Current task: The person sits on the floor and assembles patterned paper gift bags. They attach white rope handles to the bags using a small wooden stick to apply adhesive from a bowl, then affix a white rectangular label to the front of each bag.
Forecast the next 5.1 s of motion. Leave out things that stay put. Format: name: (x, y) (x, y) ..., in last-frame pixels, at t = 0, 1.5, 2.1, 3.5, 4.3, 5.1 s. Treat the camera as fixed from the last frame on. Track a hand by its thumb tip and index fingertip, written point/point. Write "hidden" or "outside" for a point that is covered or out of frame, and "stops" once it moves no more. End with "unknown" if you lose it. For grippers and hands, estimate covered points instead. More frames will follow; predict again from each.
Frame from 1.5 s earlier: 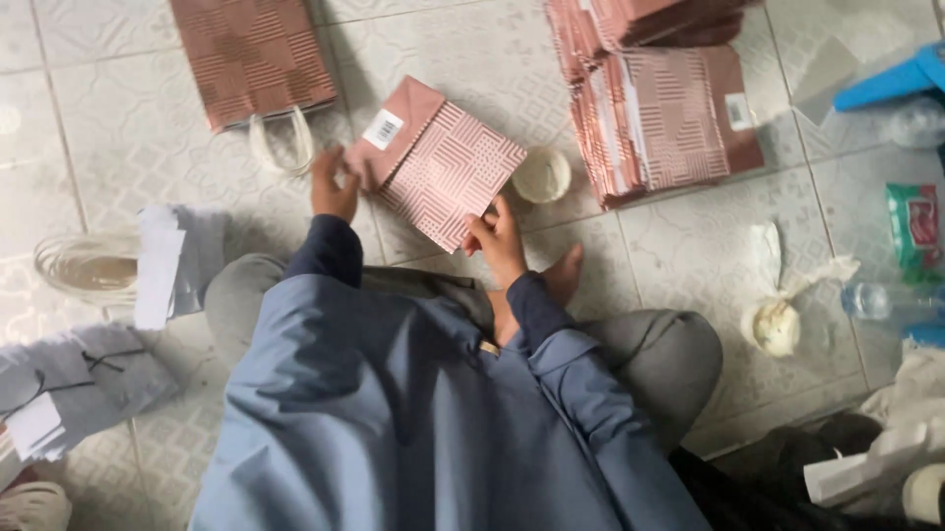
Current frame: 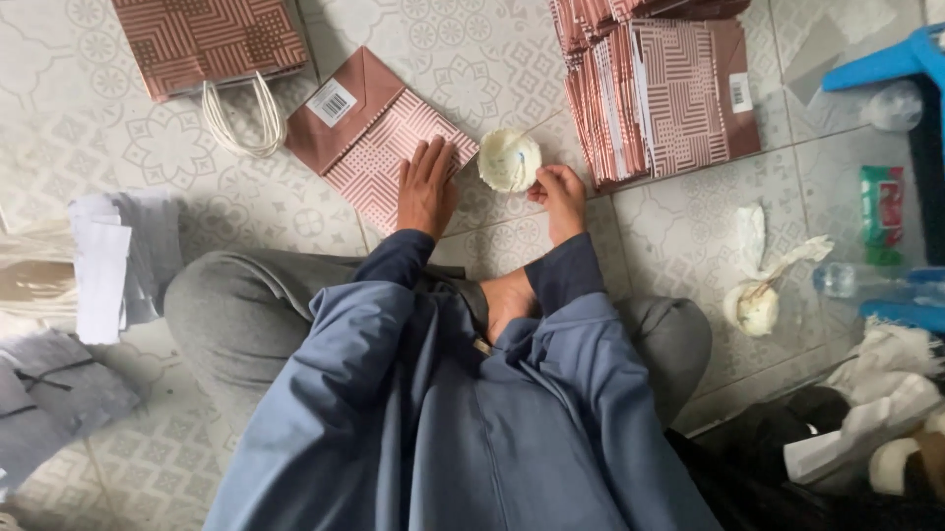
white rope handle with paper strip: hidden hidden hidden outside (260, 234) (493, 215)
small glue stick: (523, 168) (544, 167) hidden hidden hidden (553, 170)
left hand: (448, 185)/(452, 144) (446, 197)/(448, 167) (114, 305)/(59, 307) (104, 316)/(35, 319) (311, 241)/(273, 227) (464, 233)/(455, 228)
right hand: (538, 170)/(540, 171) (594, 194)/(576, 193) (360, 246)/(359, 264) (101, 253)/(90, 217) (366, 197)/(372, 152) (537, 187)/(537, 174)

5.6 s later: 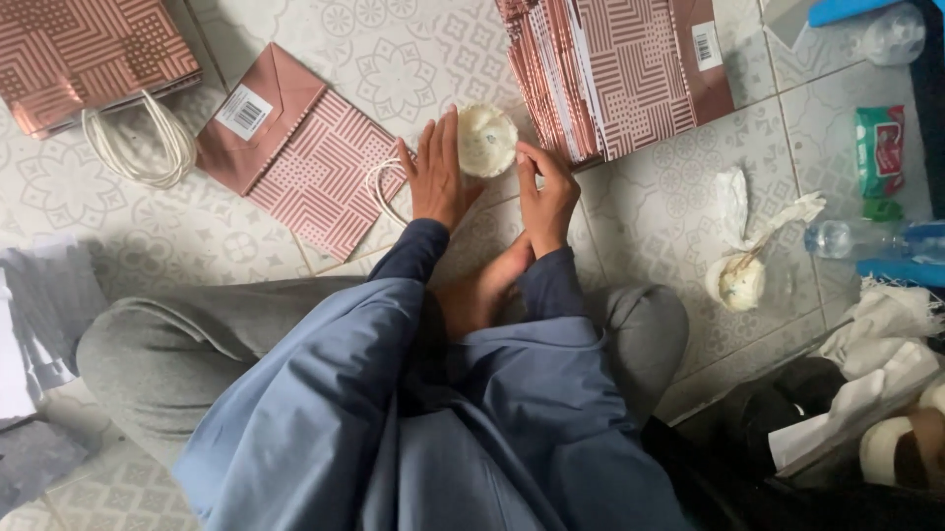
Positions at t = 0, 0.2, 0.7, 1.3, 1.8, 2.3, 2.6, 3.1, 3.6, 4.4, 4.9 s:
white rope handle with paper strip: (387, 189) (387, 189) (387, 189) (387, 189) (414, 237) (402, 226) (403, 224) (405, 221) (412, 217) (422, 204) (422, 200)
small glue stick: (505, 145) (502, 138) (508, 139) (527, 166) (472, 229) (444, 239) (472, 218) (469, 226) (455, 230) stops
left hand: (478, 189)/(450, 111) (483, 181)/(456, 111) (487, 183)/(458, 113) (421, 243)/(408, 198) (429, 261)/(408, 235) (429, 253)/(408, 227) (428, 253)/(409, 228) (429, 253)/(408, 228) (428, 251)/(410, 227) (424, 251)/(413, 220) (423, 249)/(411, 214)
right hand: (521, 155)/(517, 141) (515, 152)/(510, 137) (519, 154)/(513, 141) (560, 176)/(558, 165) (499, 235)/(496, 225) (469, 239)/(464, 228) (496, 226)/(490, 215) (495, 234)/(487, 225) (474, 243)/(463, 235) (477, 247)/(469, 240) (483, 248)/(473, 240)

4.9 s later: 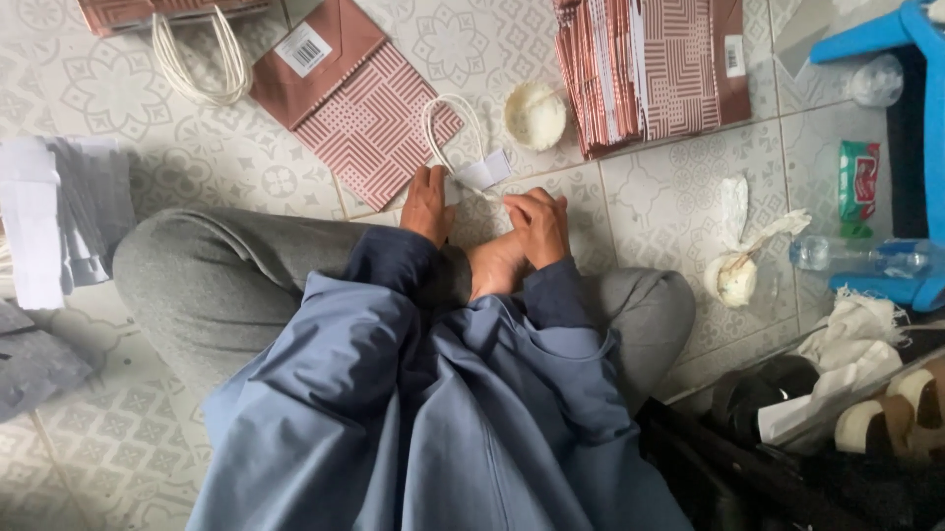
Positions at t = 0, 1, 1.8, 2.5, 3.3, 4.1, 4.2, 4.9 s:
white rope handle with paper strip: (465, 153) (466, 155) (452, 38) (460, 35) stops
white rope handle with paper strip: hidden hidden (488, 141) (488, 141) (488, 141) (488, 141) (488, 141) (468, 165)
small glue stick: (486, 195) (498, 191) (559, 135) (536, 125) (540, 130) (571, 145) (560, 145) (492, 191)
left hand: (449, 211)/(443, 173) (444, 212)/(444, 175) (451, 95)/(438, 57) (519, 156)/(503, 77) (518, 158)/(509, 86) (437, 213)/(440, 178) (438, 213)/(441, 181) (440, 197)/(448, 180)
right hand: (511, 212)/(503, 203) (517, 213)/(508, 205) (571, 157)/(572, 141) (547, 138)/(544, 131) (548, 142)/(543, 136) (584, 160)/(580, 153) (577, 172)/(573, 162) (516, 211)/(507, 204)

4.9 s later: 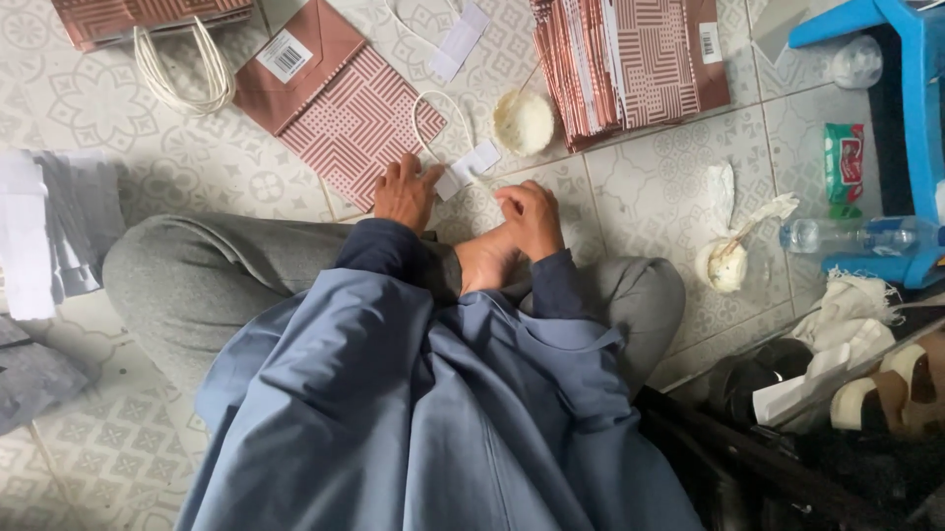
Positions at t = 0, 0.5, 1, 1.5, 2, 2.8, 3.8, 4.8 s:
small glue stick: (481, 181) (483, 170) (492, 167) (485, 173) (496, 164) (500, 164) (477, 195) (470, 194)
right hand: (506, 201)/(497, 194) (502, 193)/(494, 184) (512, 188)/(505, 174) (508, 190)/(500, 182) (516, 186)/(507, 180) (518, 185)/(511, 181) (502, 209)/(496, 205) (496, 206)/(491, 202)

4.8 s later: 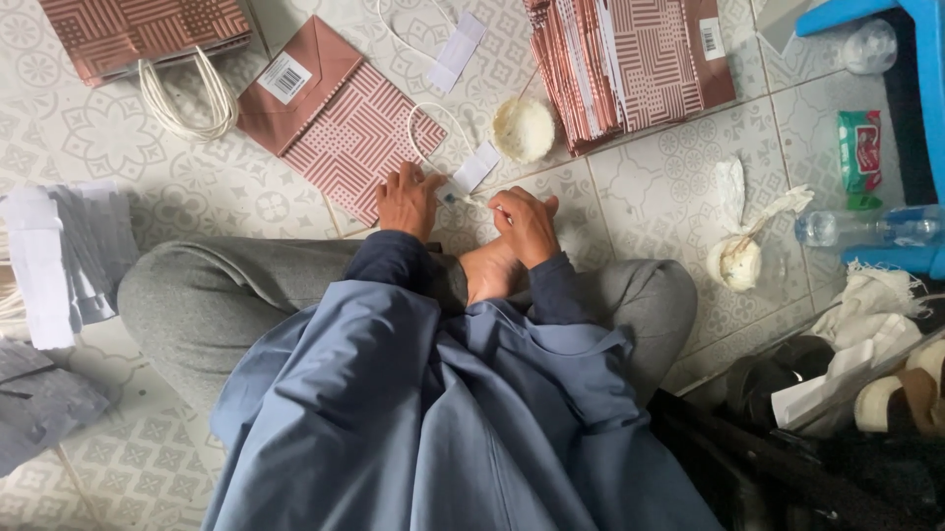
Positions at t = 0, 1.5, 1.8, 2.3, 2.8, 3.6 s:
small glue stick: (471, 202) (470, 201) (530, 147) (539, 132) (543, 135) (466, 208)
right hand: (497, 212)/(492, 209) (501, 211)/(490, 206) (550, 175)/(552, 155) (553, 148)/(548, 142) (558, 155)/(552, 148) (495, 224)/(487, 222)

